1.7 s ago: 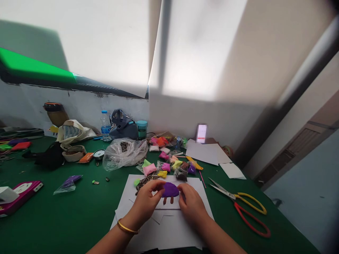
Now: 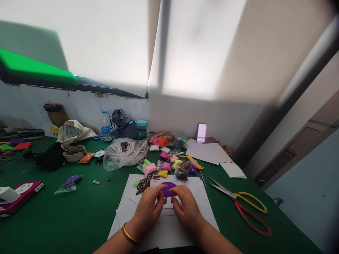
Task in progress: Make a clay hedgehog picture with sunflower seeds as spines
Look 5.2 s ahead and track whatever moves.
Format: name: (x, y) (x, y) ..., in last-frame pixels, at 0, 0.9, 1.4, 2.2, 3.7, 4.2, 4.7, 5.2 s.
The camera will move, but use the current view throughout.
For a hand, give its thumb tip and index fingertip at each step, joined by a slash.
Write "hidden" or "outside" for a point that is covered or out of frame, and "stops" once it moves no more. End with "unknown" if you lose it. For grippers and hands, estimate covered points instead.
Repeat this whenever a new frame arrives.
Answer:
left hand: (163, 196)/(167, 187) (167, 201)/(169, 188) (167, 201)/(169, 191) (169, 200)/(172, 202) (162, 204)/(164, 208) (162, 210)/(164, 215) (161, 211)/(163, 215) (159, 208)/(160, 212)
right hand: (176, 200)/(169, 192) (169, 204)/(167, 202) (171, 200)/(170, 202) (172, 200)/(173, 205) (181, 190)/(181, 195) (178, 198)/(175, 202) stops

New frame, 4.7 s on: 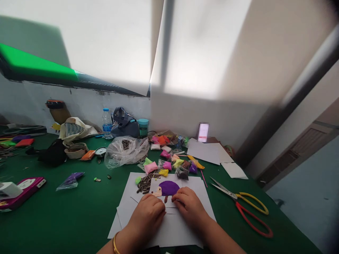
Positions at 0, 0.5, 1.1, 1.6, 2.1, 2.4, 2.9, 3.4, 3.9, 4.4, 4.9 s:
right hand: (177, 201)/(172, 201) (177, 198)/(173, 200) (182, 206)/(178, 203) (182, 207)/(176, 203) (189, 200)/(181, 195) (189, 201)/(182, 200) (189, 203)/(180, 198) (187, 205)/(180, 202) (191, 199)/(183, 199) (188, 203)/(180, 201) (191, 199)/(183, 200)

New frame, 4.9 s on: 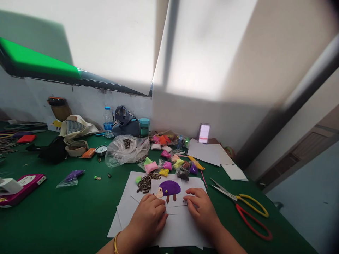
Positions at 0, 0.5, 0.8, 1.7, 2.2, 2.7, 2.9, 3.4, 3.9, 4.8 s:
right hand: (191, 200)/(184, 200) (192, 202)/(185, 204) (192, 202)/(186, 202) (190, 199)/(186, 203) (190, 210)/(180, 205) (190, 208)/(181, 207) (192, 206)/(183, 203) (190, 209)/(180, 206) (190, 210)/(180, 205) (187, 208)/(180, 205)

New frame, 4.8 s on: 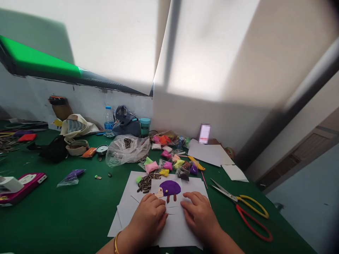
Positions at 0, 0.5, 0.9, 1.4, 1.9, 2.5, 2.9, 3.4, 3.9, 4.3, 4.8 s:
left hand: (164, 213)/(166, 214) (164, 213)/(166, 215) (165, 213)/(167, 215) (164, 212)/(166, 214) (166, 212)/(166, 215) (175, 218)/(175, 204) (177, 217)/(175, 198) stops
right hand: (187, 208)/(180, 205) (184, 211)/(180, 204) (186, 213)/(179, 208) (187, 209)/(185, 210) (186, 205)/(182, 208) (179, 197)/(178, 202) (179, 199)/(178, 203) (180, 199)/(176, 203) (182, 201)/(175, 203) (181, 200)/(175, 203) (184, 199)/(178, 201)

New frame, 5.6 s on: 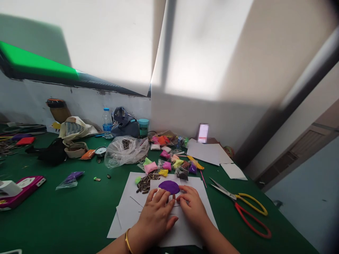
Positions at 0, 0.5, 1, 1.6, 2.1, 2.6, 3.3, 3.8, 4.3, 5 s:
left hand: (178, 217)/(176, 200) (177, 215)/(176, 202) (178, 216)/(177, 199) (166, 206)/(172, 202) (167, 210)/(170, 210) stops
right hand: (182, 199)/(176, 201) (182, 199)/(176, 203) (181, 199)/(175, 201) (182, 200)/(176, 202) (179, 211)/(172, 206) (181, 208)/(172, 205) (180, 211)/(171, 207) (182, 203)/(174, 200) stops

